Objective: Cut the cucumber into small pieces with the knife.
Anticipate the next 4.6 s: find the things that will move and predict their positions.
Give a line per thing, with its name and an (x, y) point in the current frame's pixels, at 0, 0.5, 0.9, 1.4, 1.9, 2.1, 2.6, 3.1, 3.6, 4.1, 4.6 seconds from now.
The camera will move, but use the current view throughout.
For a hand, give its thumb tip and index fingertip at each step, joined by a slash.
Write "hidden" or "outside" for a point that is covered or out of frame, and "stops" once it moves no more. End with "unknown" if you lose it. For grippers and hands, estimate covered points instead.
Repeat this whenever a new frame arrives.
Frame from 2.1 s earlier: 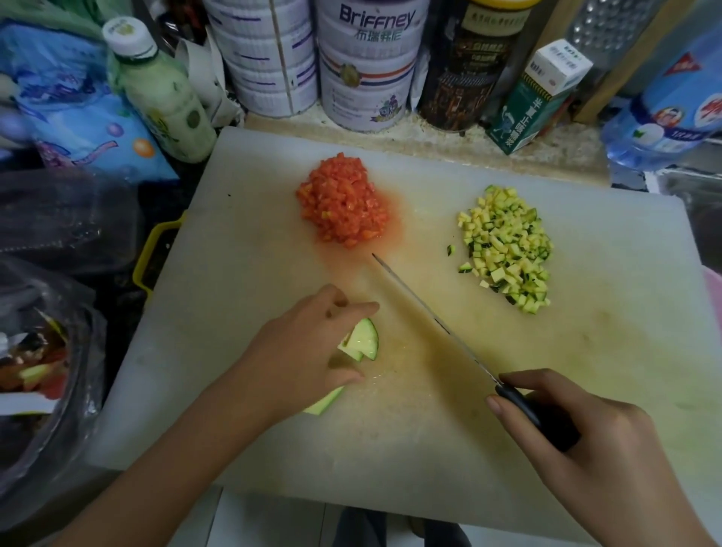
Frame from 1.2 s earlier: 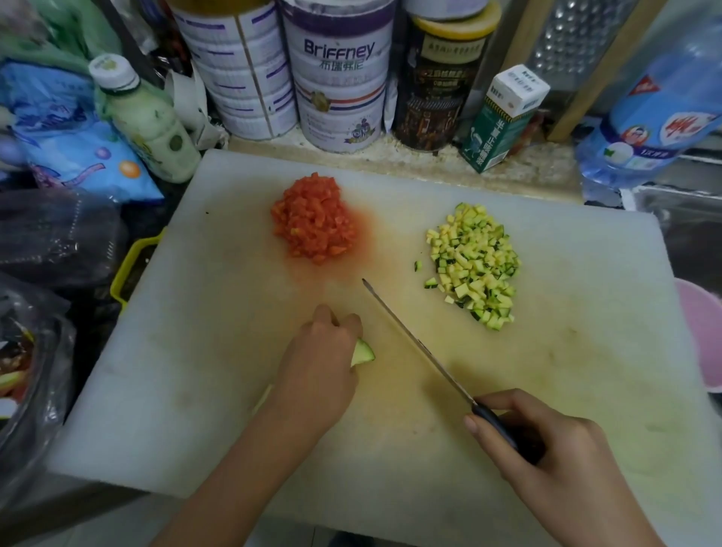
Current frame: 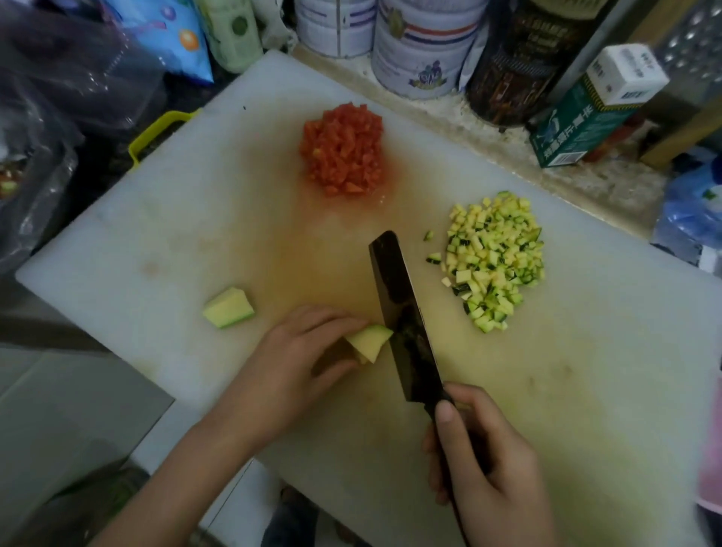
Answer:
black kitchen knife: (421, 372) (406, 356) (402, 366) (400, 366) (378, 384) (377, 394) (374, 387) (386, 344) (374, 371) (380, 333) (370, 368)
bunch of cucumber slices: (369, 341) (364, 343) (358, 341) (352, 336) (354, 339) (356, 342) (355, 337) (354, 337) (348, 338) (349, 338) (343, 340)
left hand: (359, 360)/(369, 316) (357, 358)/(360, 329) (362, 357)/(379, 323) (354, 357)/(378, 318) (354, 350)/(359, 344) (353, 352)/(356, 349) (354, 349)/(352, 349) (353, 352)/(360, 342) (346, 345)/(351, 342) (347, 352)/(352, 340) (343, 346)/(346, 343)
right hand: (440, 424)/(425, 397) (424, 388)/(413, 385) (421, 391)/(405, 400) (409, 411)/(404, 398) (379, 428)/(375, 394) (374, 415)/(373, 416) (380, 405)/(367, 439) (386, 382)/(381, 385) (370, 393)/(370, 407) (380, 358)/(380, 377) (365, 392)/(371, 407)

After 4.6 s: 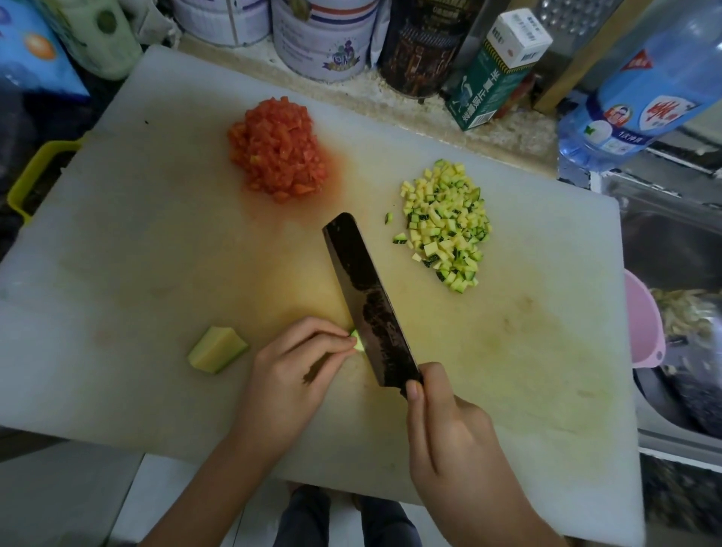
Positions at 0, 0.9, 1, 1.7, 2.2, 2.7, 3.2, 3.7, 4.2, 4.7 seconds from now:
black kitchen knife: (391, 359) (409, 342) (411, 340) (432, 376) (422, 366) (461, 380) (426, 388) (422, 389) (442, 414) (408, 421)
bunch of cucumber slices: (358, 342) (376, 342) (385, 339) (444, 340) (429, 327) (392, 314) (381, 313) (380, 324) (396, 344) (396, 340)
left hand: (347, 345)/(349, 341) (361, 356)/(355, 340) (356, 351)/(352, 330) (386, 328)/(418, 302) (381, 317)/(403, 316) (369, 208)/(379, 218) (344, 331)/(394, 300) (359, 351)/(394, 306) (379, 392)/(417, 303) (374, 371)/(404, 320)
right hand: (399, 382)/(402, 392) (424, 368)/(418, 378) (426, 373)/(420, 374) (463, 424)/(452, 388) (450, 432)/(450, 399) (477, 422)/(462, 414) (428, 431)/(415, 432) (427, 429)/(416, 425) (444, 460)/(429, 458) (398, 454)/(381, 466)

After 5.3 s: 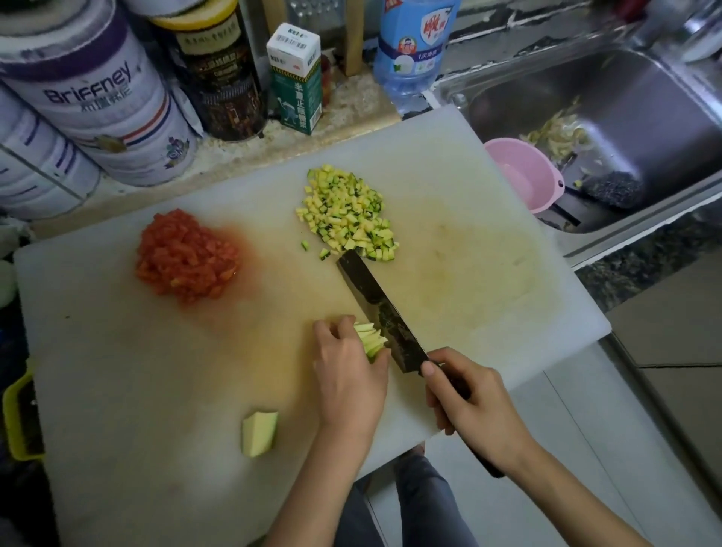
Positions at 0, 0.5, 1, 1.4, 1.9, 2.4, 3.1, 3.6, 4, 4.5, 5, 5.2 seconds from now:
black kitchen knife: (402, 345) (428, 319) (435, 337) (426, 347) (410, 344) (406, 320) (402, 345) (400, 316) (402, 341) (395, 347) (359, 315) (387, 309)
bunch of cucumber slices: (369, 339) (372, 329) (377, 336) (376, 338) (373, 337) (367, 336) (369, 338) (367, 337) (362, 339) (363, 344) (367, 343) (355, 326)
left hand: (385, 340)/(353, 308) (395, 332)/(350, 302) (386, 344)/(360, 318) (385, 346)/(360, 320) (384, 344)/(365, 325) (380, 346)/(353, 315) (365, 348)/(356, 332) (364, 349)/(353, 329) (355, 350)/(346, 336) (351, 349)/(348, 338) (351, 350)/(345, 333) (356, 357)/(343, 334)
right hand: (424, 365)/(418, 378) (459, 339)/(452, 346) (470, 357)/(455, 361) (451, 365)/(432, 369) (422, 348)/(434, 362) (431, 335)/(428, 347) (412, 353)/(424, 367) (420, 334)/(424, 349) (423, 357)/(424, 366) (408, 354)/(414, 364) (369, 324)/(378, 334) (407, 320)/(414, 337)

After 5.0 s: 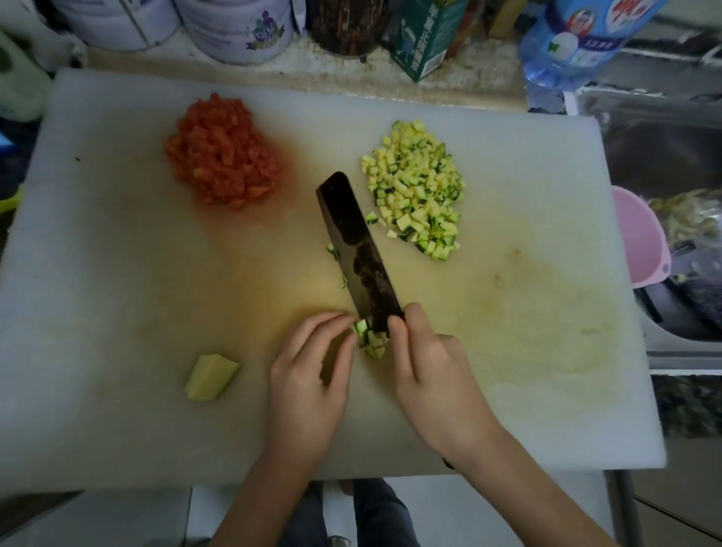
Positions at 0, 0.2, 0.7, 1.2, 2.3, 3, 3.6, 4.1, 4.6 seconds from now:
black kitchen knife: (378, 302) (417, 311) (463, 381) (472, 383) (406, 294) (489, 214) (527, 178) (522, 167) (507, 207)
bunch of cucumber slices: (370, 337) (367, 312) (367, 312) (366, 257) (415, 220) hidden hidden hidden hidden
left hand: (350, 336)/(351, 314) (351, 347)/(350, 315) (383, 347)/(352, 276) (322, 286)/(319, 248) (280, 240)/(277, 222) (367, 205)/(368, 186) (454, 173)/(462, 142) (397, 148)/(389, 120) (530, 163)/(512, 161)
right hand: (386, 319)/(390, 335) (436, 338)/(433, 361) (492, 426)/(477, 432) (504, 416)/(510, 438) (435, 307)/(437, 315) (516, 228)/(523, 264) (553, 191)/(562, 231) (552, 205)/(549, 208) (528, 231)/(552, 195)

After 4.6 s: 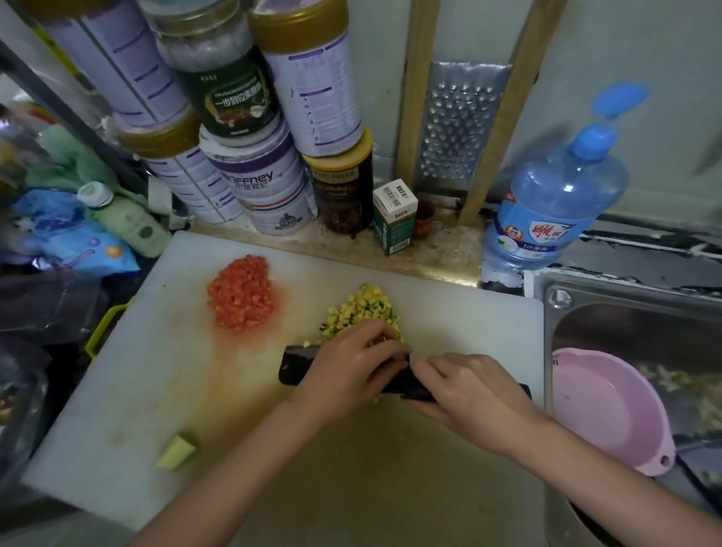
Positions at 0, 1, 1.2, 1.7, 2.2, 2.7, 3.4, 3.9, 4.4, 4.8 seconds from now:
black kitchen knife: (395, 380) (411, 372) (422, 372) (385, 393) (237, 452) (167, 476) (225, 456) (226, 461) (209, 424) (220, 443)
pale green cucumber chunk: (176, 453) (176, 453) (176, 453) (176, 453) (181, 448) (176, 449) (213, 435) stops
left hand: (403, 355)/(404, 346) (345, 335)/(347, 336) (355, 324)/(360, 324) (241, 408)/(244, 385) (189, 451)/(190, 429) (172, 458)/(183, 443) (208, 439)/(213, 430) (206, 441)/(211, 427) stops
right hand: (413, 402)/(426, 380) (429, 407)/(452, 387) (438, 409)/(462, 391) (397, 424)/(394, 405) (259, 471)/(245, 481) (151, 515)/(195, 481) (228, 480)/(238, 467) (225, 473)/(239, 477) (209, 444)/(228, 440) (220, 468)/(233, 469)

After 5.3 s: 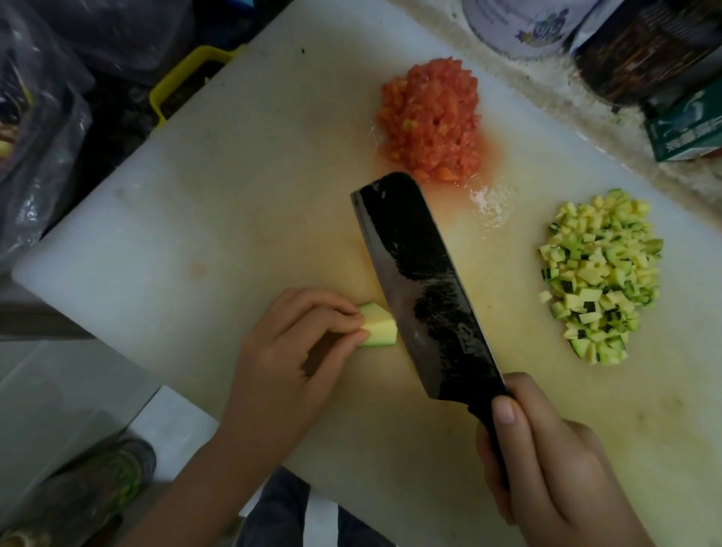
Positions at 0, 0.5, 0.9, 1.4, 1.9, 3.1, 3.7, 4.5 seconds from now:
black kitchen knife: (459, 363) (455, 369) (454, 375) (430, 365) (425, 298) (395, 343) (447, 348) (507, 389)
pale green cucumber chunk: (375, 326) (374, 325) (373, 325) (370, 324) (368, 325) (360, 324) (361, 327) (302, 307)
left hand: (358, 323)/(354, 320) (356, 325)/(352, 325) (356, 323)/(350, 326) (357, 327)/(354, 324) (354, 324)/(352, 325) (349, 324)/(348, 320) (355, 328)/(357, 306) (506, 362)/(493, 318)
right hand: (501, 408)/(467, 410) (490, 412)/(456, 410) (487, 410)/(457, 410) (461, 389)/(443, 401) (459, 330)/(448, 353) (407, 373)/(409, 389) (476, 401)/(460, 405) (551, 446)/(557, 412)

